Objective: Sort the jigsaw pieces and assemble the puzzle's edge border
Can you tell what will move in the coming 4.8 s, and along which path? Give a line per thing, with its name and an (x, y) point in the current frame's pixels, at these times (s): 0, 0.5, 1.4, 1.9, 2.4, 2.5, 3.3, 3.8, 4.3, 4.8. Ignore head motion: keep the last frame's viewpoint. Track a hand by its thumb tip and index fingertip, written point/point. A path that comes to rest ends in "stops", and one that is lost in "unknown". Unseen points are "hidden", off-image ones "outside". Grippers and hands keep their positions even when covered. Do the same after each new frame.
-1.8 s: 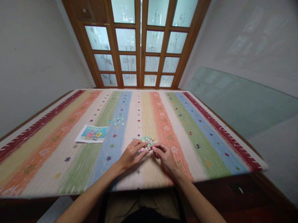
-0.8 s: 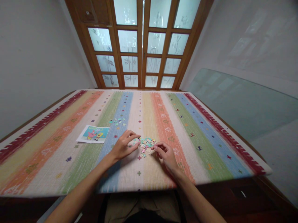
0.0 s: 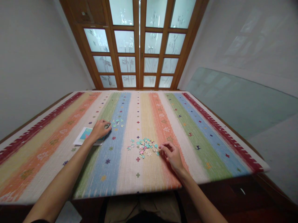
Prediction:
dark patterned jigsaw piece: hidden hidden (146, 146) (149, 146) (148, 144) (148, 144) (124, 129) (116, 128) (116, 129) hidden
left hand: (111, 127)/(111, 126) (108, 126)/(109, 124) (144, 149)/(147, 145) (147, 149)/(149, 145) (147, 146)/(150, 144) (146, 146)/(149, 143) (124, 130)/(124, 129) (119, 130)/(117, 130) (118, 132)/(118, 132) (124, 135)/(125, 134)
right hand: (160, 146)/(161, 149) (161, 145)/(162, 148) (148, 148)/(147, 149) (149, 145)/(149, 149) (150, 143)/(150, 150) (149, 143)/(150, 150) (161, 137)/(158, 142) (159, 139)/(158, 144) (158, 141)/(157, 146) (157, 143)/(156, 145)

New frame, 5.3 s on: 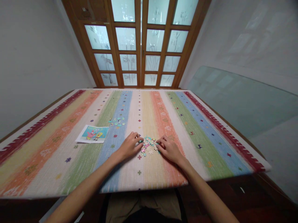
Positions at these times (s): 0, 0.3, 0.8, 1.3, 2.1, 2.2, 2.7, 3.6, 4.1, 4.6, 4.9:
pale blue jigsaw piece: hidden hidden hidden hidden (129, 147) (129, 147) (131, 150) (133, 150) (135, 149) (115, 130) (114, 126)
turquoise jigsaw piece: hidden hidden (159, 143) (162, 143) (163, 146) (163, 146) (161, 146) (152, 150) (149, 150) (151, 150) (152, 149)
left hand: (142, 143)/(144, 142) (143, 142)/(144, 144) (145, 142)/(145, 144) (137, 142)/(136, 146) (126, 149)/(128, 146) (126, 149)/(128, 147) (130, 153)/(129, 154) (132, 153)/(133, 154) (133, 151)/(135, 152) (114, 132)/(116, 135) (113, 130)/(115, 132)
right hand: (158, 145)/(156, 145) (158, 145)/(157, 146) (161, 142)/(159, 143) (164, 142)/(160, 143) (166, 147)/(165, 148) (166, 147)/(165, 148) (163, 147)/(163, 148) (155, 151)/(154, 152) stops

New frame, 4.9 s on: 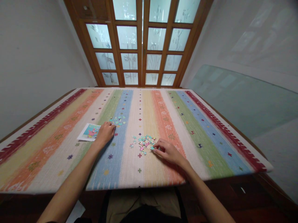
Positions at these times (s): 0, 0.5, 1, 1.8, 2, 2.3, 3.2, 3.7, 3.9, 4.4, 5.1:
turquoise jigsaw piece: (152, 148) (151, 148) (149, 149) (146, 149) (143, 145) (127, 120) (122, 117) (122, 118) hidden hidden hidden
left hand: (114, 128)/(116, 131) (125, 134)/(127, 131) (146, 154)/(148, 148) (145, 152)/(146, 151) (141, 145)/(142, 145) (126, 122)/(126, 122) (119, 121)/(123, 120) (119, 122)/(124, 120) (119, 121)/(124, 119) (144, 145)/(147, 144) (156, 150)/(156, 151)
right hand: (155, 150)/(154, 151) (153, 151)/(152, 151) (151, 151)/(150, 151) (149, 151)/(148, 150) (148, 149)/(146, 144) (152, 145)/(149, 141) (154, 143)/(152, 141) (162, 141)/(159, 140) (164, 144)/(162, 144) (161, 146)/(161, 147) (165, 145)/(164, 146)

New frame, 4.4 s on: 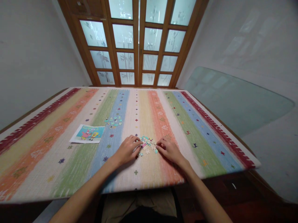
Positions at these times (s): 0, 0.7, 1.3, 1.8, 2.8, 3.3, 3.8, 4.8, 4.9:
small multicolored jigsaw piece: hidden hidden hidden hidden hidden hidden (145, 148) (113, 129) (114, 128)
left hand: (140, 146)/(143, 145) (153, 150)/(152, 152) (147, 154)/(147, 154) (146, 155)/(146, 157) (144, 153)/(145, 154) (144, 146)/(144, 150) (144, 149)/(144, 151) (112, 130)/(112, 131) (114, 129)/(114, 130)
right hand: (157, 146)/(157, 148) (161, 146)/(160, 147) (162, 152)/(161, 153) (164, 152)/(163, 152) (161, 153)/(159, 153) stops

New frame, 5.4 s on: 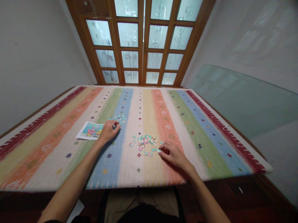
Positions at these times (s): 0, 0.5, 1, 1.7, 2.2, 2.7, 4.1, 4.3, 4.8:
light teal jigsaw piece: (159, 151) (150, 152) (146, 150) (115, 133) (113, 129) (114, 129) hidden hidden hidden
teal jigsaw piece: hidden hidden hidden hidden hidden (153, 141) (122, 122) (121, 122) hidden
left hand: (120, 126)/(119, 127) (150, 157)/(152, 150) (145, 152)/(147, 149) (115, 135)/(116, 135) (113, 130)/(115, 130) (142, 147)/(142, 141) (123, 127)/(123, 127) (123, 127)/(124, 126) (141, 142)/(142, 139)
right hand: (160, 152)/(160, 153) (152, 155)/(151, 153) (150, 153)/(148, 150) (157, 147)/(157, 148) (157, 146)/(157, 149) (154, 142)/(154, 148) (164, 140)/(162, 145) (162, 141)/(161, 144) (156, 144)/(154, 143)

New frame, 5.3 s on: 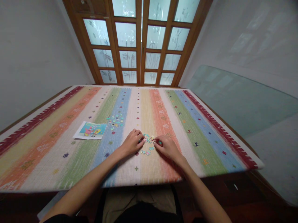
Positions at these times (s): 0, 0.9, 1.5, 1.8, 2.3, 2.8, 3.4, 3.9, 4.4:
pale green jigsaw piece: (143, 138) (141, 137) (123, 135) (115, 132) stops
cream yellow jigsaw piece: hidden (152, 138) (152, 138) (152, 138) (152, 138) (152, 138) (152, 138) (155, 141) (158, 140)
left hand: (144, 141)/(144, 141) (140, 139)/(141, 138) (123, 137)/(123, 135) (115, 134)/(116, 133) (114, 131)/(116, 131) (133, 142)/(136, 140) (138, 144)/(138, 144) (137, 146)/(137, 146) (137, 146)/(138, 148)
right hand: (156, 144)/(154, 143) (159, 144)/(157, 144) (158, 144)/(157, 144) (158, 143)/(156, 144) (159, 144)/(157, 142) (158, 145)/(158, 146) (154, 144)/(151, 140) (157, 144)/(156, 145) (162, 142)/(158, 141)

